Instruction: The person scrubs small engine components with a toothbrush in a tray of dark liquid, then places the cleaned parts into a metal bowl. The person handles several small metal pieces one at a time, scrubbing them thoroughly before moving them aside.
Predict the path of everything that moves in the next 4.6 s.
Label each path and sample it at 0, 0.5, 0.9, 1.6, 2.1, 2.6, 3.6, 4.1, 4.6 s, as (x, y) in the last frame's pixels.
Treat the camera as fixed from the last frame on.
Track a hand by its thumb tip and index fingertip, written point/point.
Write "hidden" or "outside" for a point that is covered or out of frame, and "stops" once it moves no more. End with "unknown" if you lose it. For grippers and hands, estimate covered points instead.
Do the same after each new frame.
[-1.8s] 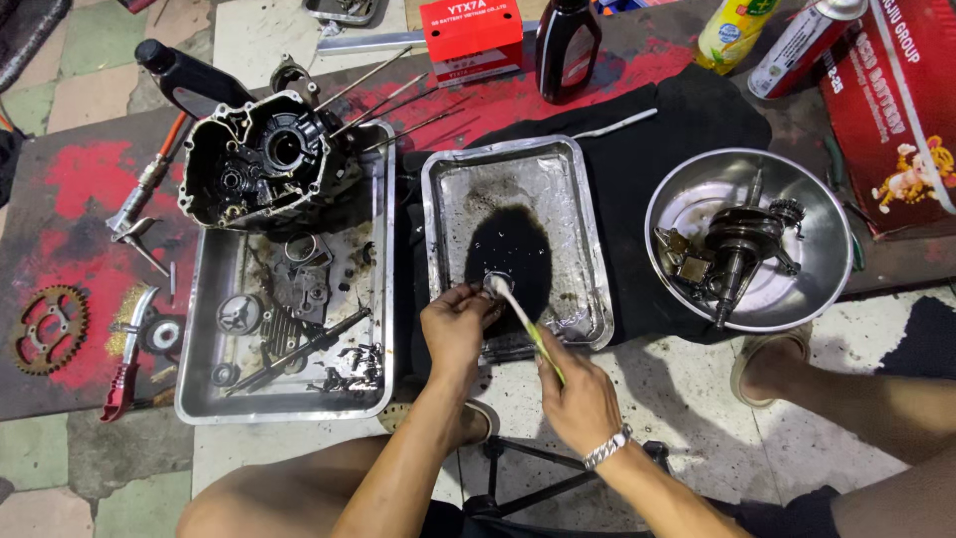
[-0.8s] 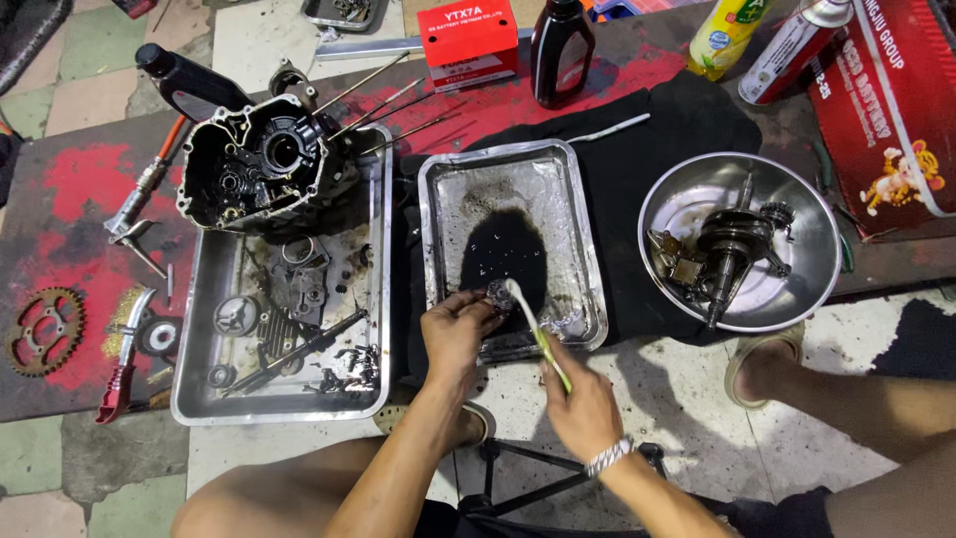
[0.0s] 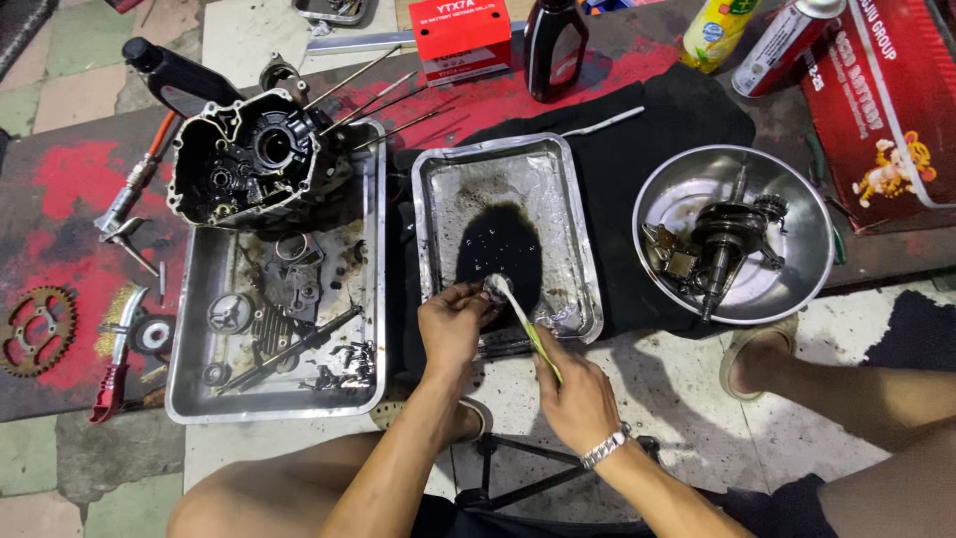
green and white toothbrush: (530, 329) (541, 334) (550, 324) (525, 336) (532, 330) (544, 324) (557, 320) (553, 315) (522, 332)
right hand: (543, 360)/(544, 322) (550, 366)/(552, 327) (555, 360)/(560, 320) (539, 369)/(541, 331) (544, 366)/(541, 324) (551, 354)/(552, 318) (559, 351)/(563, 318) (558, 348)/(562, 314) (533, 362)/(534, 322)

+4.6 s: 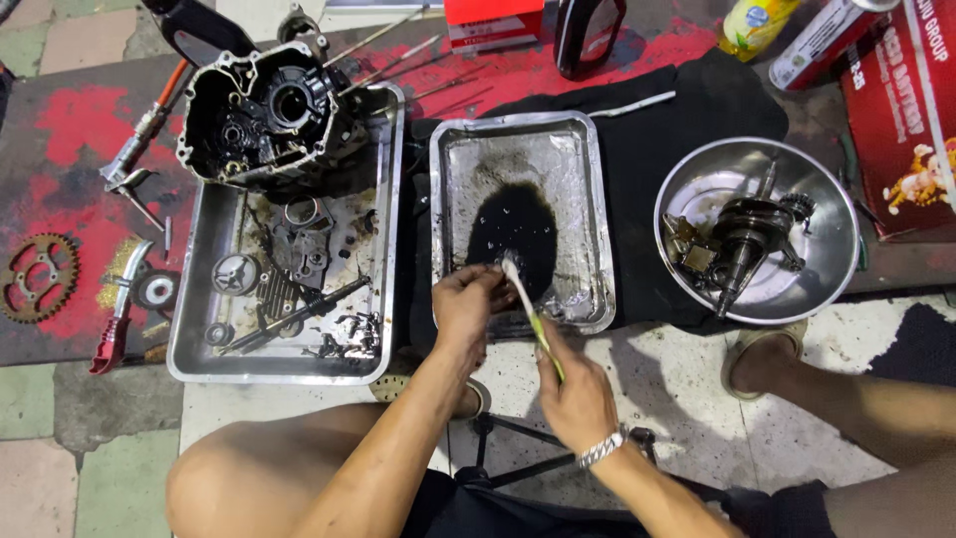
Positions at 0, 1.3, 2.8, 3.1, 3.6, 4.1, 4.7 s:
green and white toothbrush: (535, 320) (544, 310) (561, 317) (550, 318) (545, 320) (542, 318) (559, 317)
small round metal engine part: (503, 271) (506, 274) (523, 283) stops
left hand: (496, 270)/(503, 270) (492, 280)/(497, 280) (507, 283)/(513, 284) (516, 289)/(516, 289) (512, 284)/(508, 282) stops
right hand: (544, 351)/(548, 310) (549, 347)/(553, 308) (568, 352)/(570, 313) (560, 355)/(559, 315) (555, 353)/(559, 315) (553, 353)/(558, 314) (562, 346)/(568, 311)

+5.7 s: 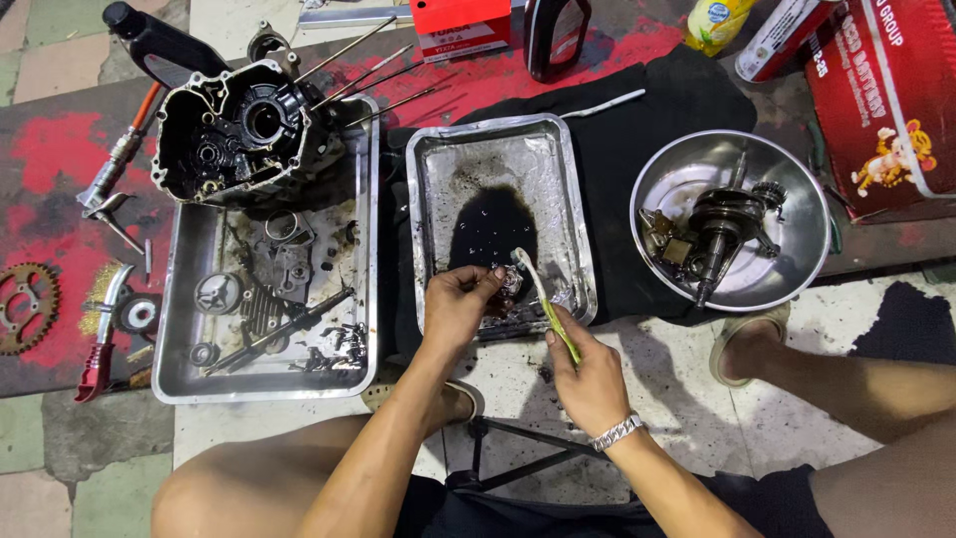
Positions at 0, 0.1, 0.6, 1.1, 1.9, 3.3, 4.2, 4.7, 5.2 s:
green and white toothbrush: (548, 308) (549, 306) (559, 278) (561, 272) (551, 277) (559, 272) stops
small round metal engine part: (506, 282) (507, 280) (519, 288) (536, 300) (533, 304) (544, 301) stops
left hand: (502, 269)/(504, 286) (499, 273)/(503, 278) (515, 298)/(514, 278) (526, 301)/(526, 289) (527, 283)/(517, 309) (534, 280)/(524, 300) (539, 297)/(537, 293) (534, 293)/(539, 276) (542, 303)/(542, 283)
right hand: (550, 335)/(555, 301) (551, 334)/(557, 301) (551, 314)/(551, 305) (553, 310)/(551, 309) (550, 319)/(552, 324) (556, 317)/(561, 329) (559, 312)/(557, 313) (563, 311)/(566, 319) (553, 313)/(552, 301)

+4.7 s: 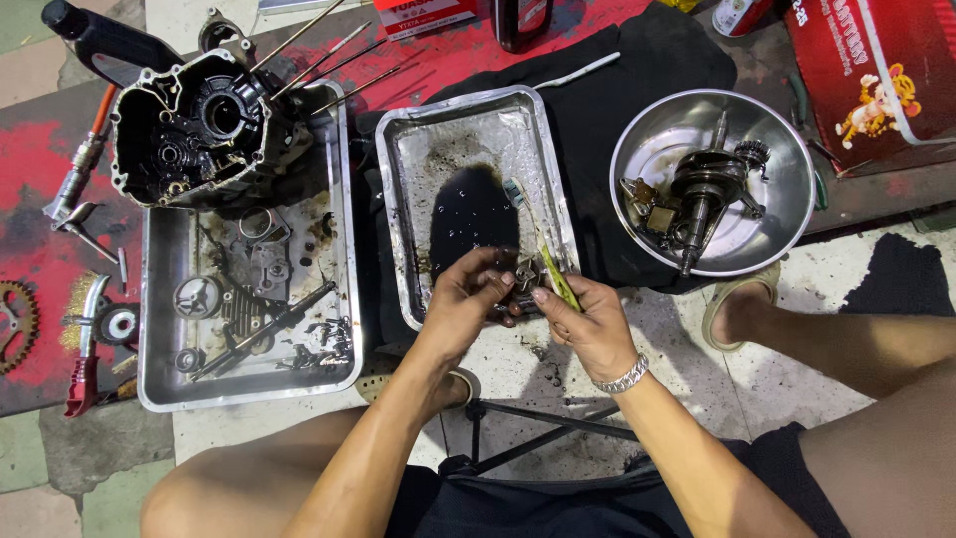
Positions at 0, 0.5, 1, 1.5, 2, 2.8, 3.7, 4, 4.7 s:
green and white toothbrush: (544, 253) (540, 251) (534, 258) (542, 250) (564, 242) (568, 239) (550, 255) stops
small round metal engine part: (524, 282) (525, 279) (524, 284) (525, 284) (539, 287) (543, 286) (521, 293) stops
left hand: (509, 278)/(515, 260) (518, 289)/(519, 267) (516, 297)/(518, 276) (510, 298)/(513, 272) (508, 299)/(516, 276) (520, 306)/(521, 277) (521, 310)/(511, 278) stops
right hand: (541, 294)/(545, 303) (531, 297)/(530, 285) (531, 309)/(535, 284) (535, 306)/(534, 281) (581, 299)/(562, 281) (583, 302)/(556, 275) (550, 315)/(532, 276) stops

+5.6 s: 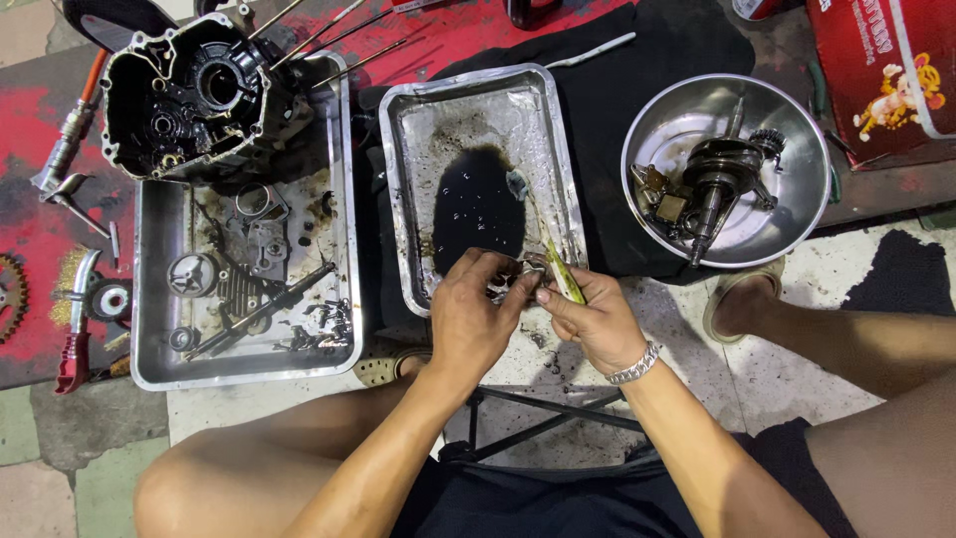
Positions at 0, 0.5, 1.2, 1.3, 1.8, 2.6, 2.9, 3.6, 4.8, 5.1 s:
green and white toothbrush: (547, 244) (551, 246) (527, 273) (523, 277) (521, 274) (521, 281) (515, 283) (509, 286) (557, 261) (549, 270)
small round metal engine part: (527, 275) (487, 251) (485, 252) (474, 243) (469, 239) (465, 238) (460, 243) (459, 245) (439, 246) (442, 239)
left hand: (531, 277)/(512, 269) (488, 252)/(485, 247) (484, 254)/(478, 244) (471, 243)/(468, 237) (460, 242)/(458, 233) (470, 247)/(463, 231) (476, 248)/(468, 239) (471, 253)/(450, 211) (440, 246)/(435, 241) (462, 258)/(465, 254)
right hand: (544, 294)/(537, 289) (560, 278)/(561, 268) (540, 311)/(546, 283) (536, 305)/(545, 280) (528, 311)/(535, 290) (526, 311)/(533, 288) (522, 310)/(529, 284) (531, 320)/(533, 292) (559, 284)/(568, 273) (557, 295)/(566, 287)

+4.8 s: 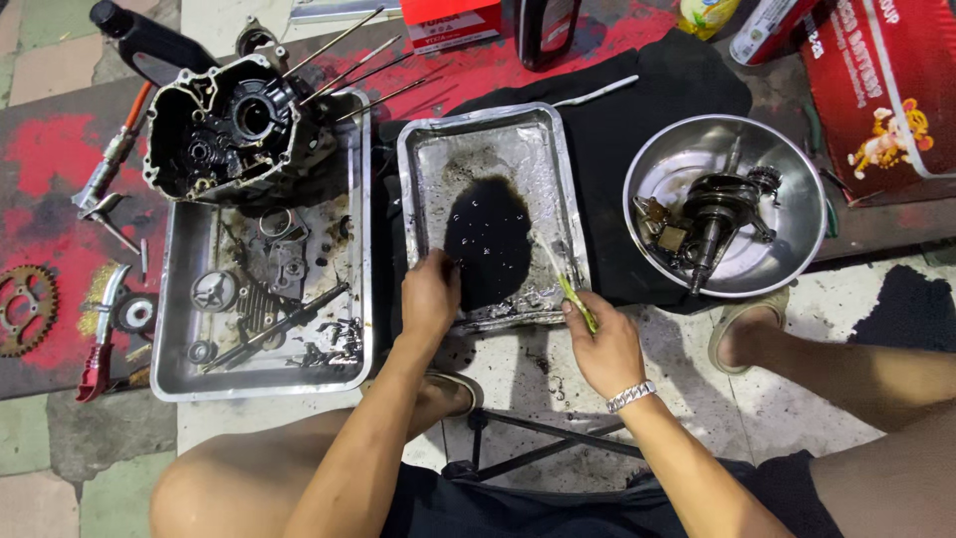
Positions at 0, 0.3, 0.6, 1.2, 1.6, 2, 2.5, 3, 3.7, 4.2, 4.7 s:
green and white toothbrush: (565, 282) (557, 291) (556, 290) (544, 296) (528, 279) (525, 276) (518, 295) (425, 313) (423, 329) (445, 322) (460, 316)
small round metal engine part: (453, 266) (456, 260) (459, 253) (492, 221) (654, 218) (660, 222) hidden hidden hidden hidden hidden
long dark metal shaft: (276, 329) (276, 329) (276, 329) (276, 329) (276, 329) (276, 329) (276, 329) (276, 329) (309, 324) (281, 311) (232, 283)
left hand: (453, 266)/(449, 261) (474, 278)/(477, 274) (464, 246)/(459, 239) (497, 227)/(491, 216) (646, 219)/(643, 210) (655, 222)/(655, 209) (370, 244)/(367, 234) (229, 287)/(227, 281) (228, 365)/(225, 360) (212, 341)/(200, 350) (200, 260)/(189, 268)
right hand: (567, 304)/(575, 295) (565, 315)/(574, 309) (560, 311)/(569, 303) (551, 315)/(556, 309) (547, 327)/(548, 323) (540, 323)/(545, 322) (526, 319)/(530, 314) (433, 335)/(443, 326) (431, 350)/(442, 342) (454, 346)/(464, 339) (469, 340)/(477, 334)

